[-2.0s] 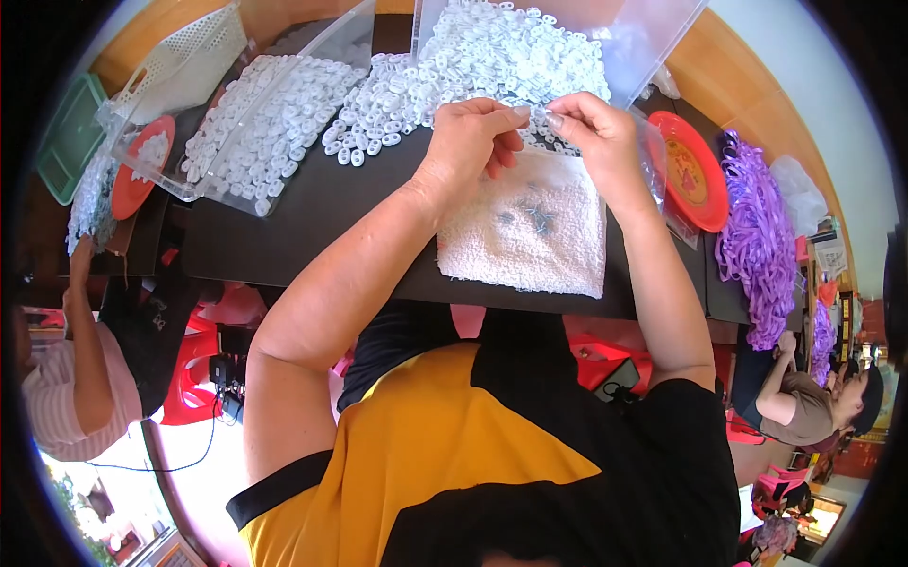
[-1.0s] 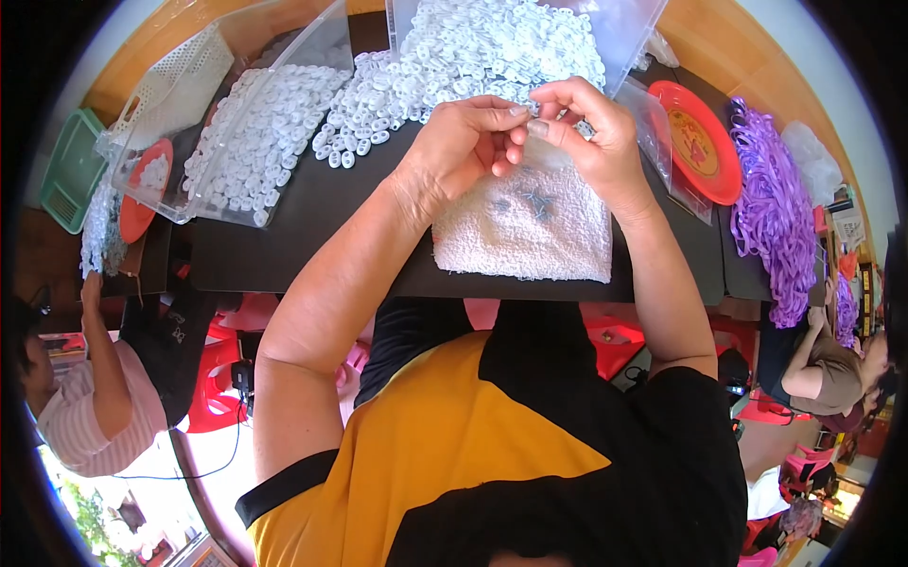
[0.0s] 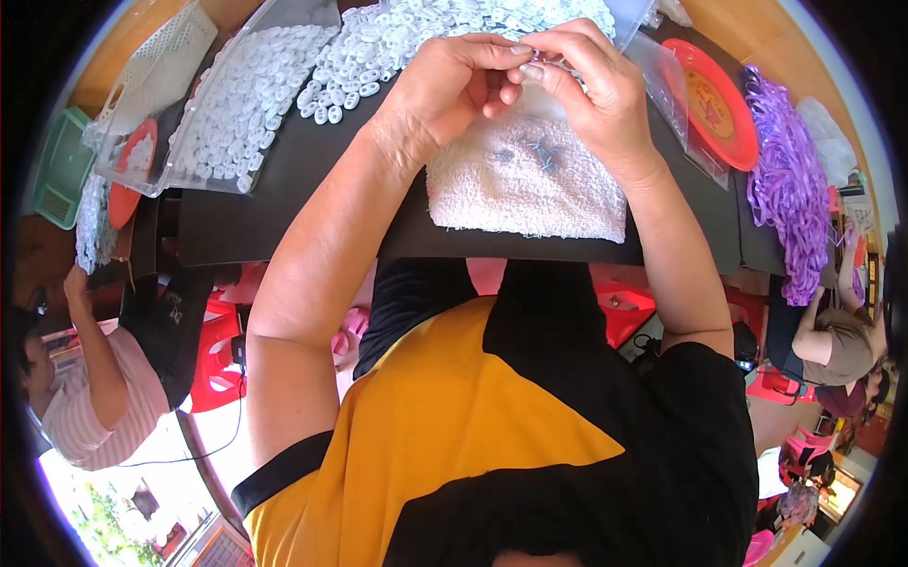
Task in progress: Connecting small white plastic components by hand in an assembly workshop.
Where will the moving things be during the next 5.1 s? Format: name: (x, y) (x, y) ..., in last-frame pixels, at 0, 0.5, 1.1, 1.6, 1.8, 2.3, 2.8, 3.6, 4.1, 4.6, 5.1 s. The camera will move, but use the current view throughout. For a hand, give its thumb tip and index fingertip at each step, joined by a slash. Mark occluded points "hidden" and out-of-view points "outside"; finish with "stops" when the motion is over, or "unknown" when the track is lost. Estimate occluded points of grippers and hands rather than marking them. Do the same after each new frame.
small white plastic component: (536, 57) hidden hidden hidden hidden (542, 56) (536, 55) (530, 53) (539, 62) (539, 20) hidden
left hand: (520, 48)/(527, 59) (504, 43)/(506, 46) (512, 50)/(513, 53) (501, 40)/(504, 45) (498, 44)/(501, 45) (524, 56)/(526, 59) (530, 60)/(529, 61) (526, 68)/(524, 66) stops
right hand: (530, 64)/(523, 42) (543, 100)/(544, 97) (539, 120)/(536, 120) (510, 118)/(505, 113) (506, 114)/(496, 106) (566, 55)/(555, 38) (557, 63)/(551, 47) (550, 57)/(542, 41) (556, 63)/(552, 56) (535, 15)/(542, 15) (515, 18)/(513, 12)

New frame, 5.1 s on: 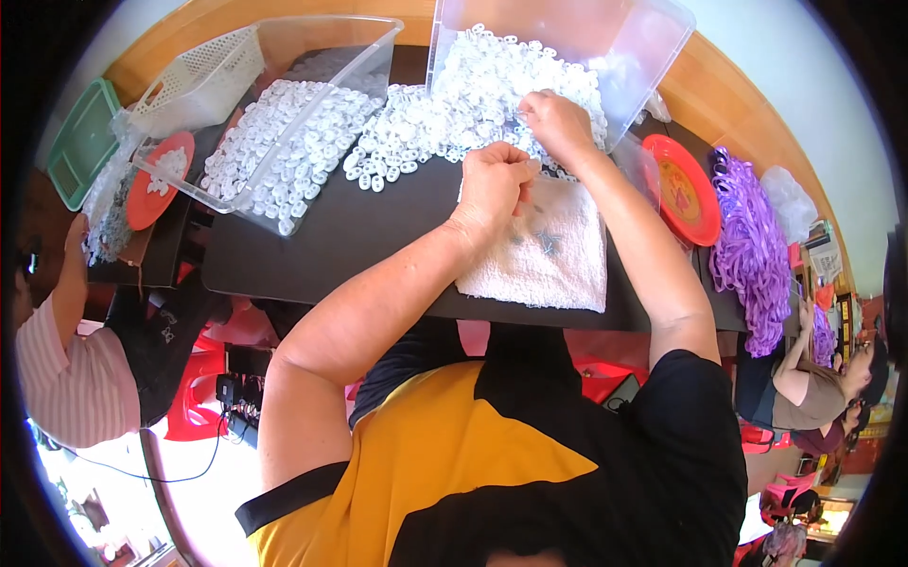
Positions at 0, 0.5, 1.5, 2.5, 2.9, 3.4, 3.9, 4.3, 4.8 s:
left hand: (536, 166)/(533, 170) (502, 129)/(497, 132) (481, 119)/(476, 120) (480, 116)/(475, 117) (487, 110)/(483, 111) (497, 120)/(491, 124) (504, 128)/(499, 132) stops
right hand: (526, 116)/(525, 110) (751, 492)/(743, 375) (752, 537)/(762, 508) (721, 525)/(735, 536) (755, 540)/(744, 496) (520, 166)/(527, 162) (524, 183)/(526, 182) (528, 182)/(520, 178) (531, 188)/(532, 182)

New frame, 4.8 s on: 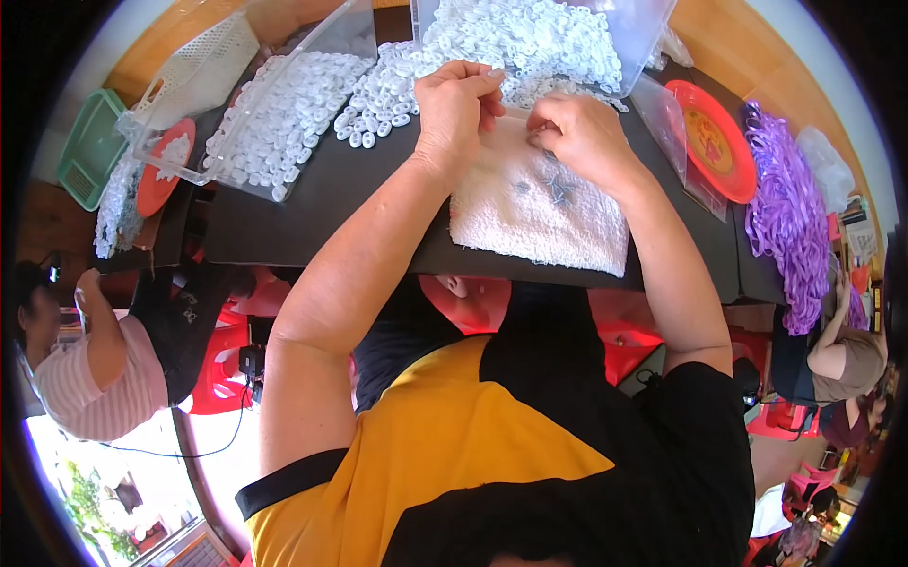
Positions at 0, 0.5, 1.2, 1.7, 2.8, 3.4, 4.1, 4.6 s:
left hand: (500, 75)/(494, 77) (520, 88)/(515, 92) (514, 81)/(508, 84) (525, 82)/(521, 88) (554, 107)/(556, 89) (547, 107)/(540, 87) stops
right hand: (539, 135)/(540, 129) (550, 137)/(551, 133) (551, 90)/(545, 98) (552, 76)/(546, 85) (573, 95)/(564, 111) (559, 84)/(554, 113) (551, 90)/(543, 111) (557, 80)/(540, 104)

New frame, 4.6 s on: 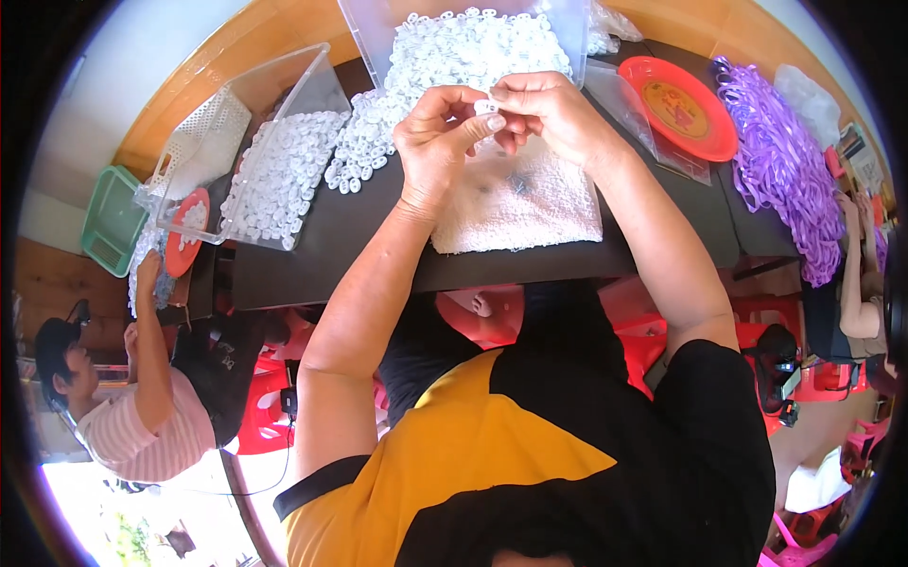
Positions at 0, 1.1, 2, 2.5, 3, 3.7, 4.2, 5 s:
white oval plastic component: (485, 108) (499, 123) (494, 112) (492, 118) (486, 122) (503, 128) (484, 120) hidden
left hand: (496, 115)/(480, 101) (476, 175)/(477, 167) (493, 117)/(481, 109) (488, 127)/(481, 116) (474, 127)/(469, 113) (468, 127)/(466, 112) (480, 128)/(474, 111) (469, 140)/(471, 130)
right hand: (496, 91)/(489, 116) (505, 120)/(503, 118) (502, 104)/(508, 129) (499, 115)/(506, 133) (501, 124)/(501, 124) (515, 124)/(511, 120) (497, 119)/(504, 132) (533, 119)/(527, 119)

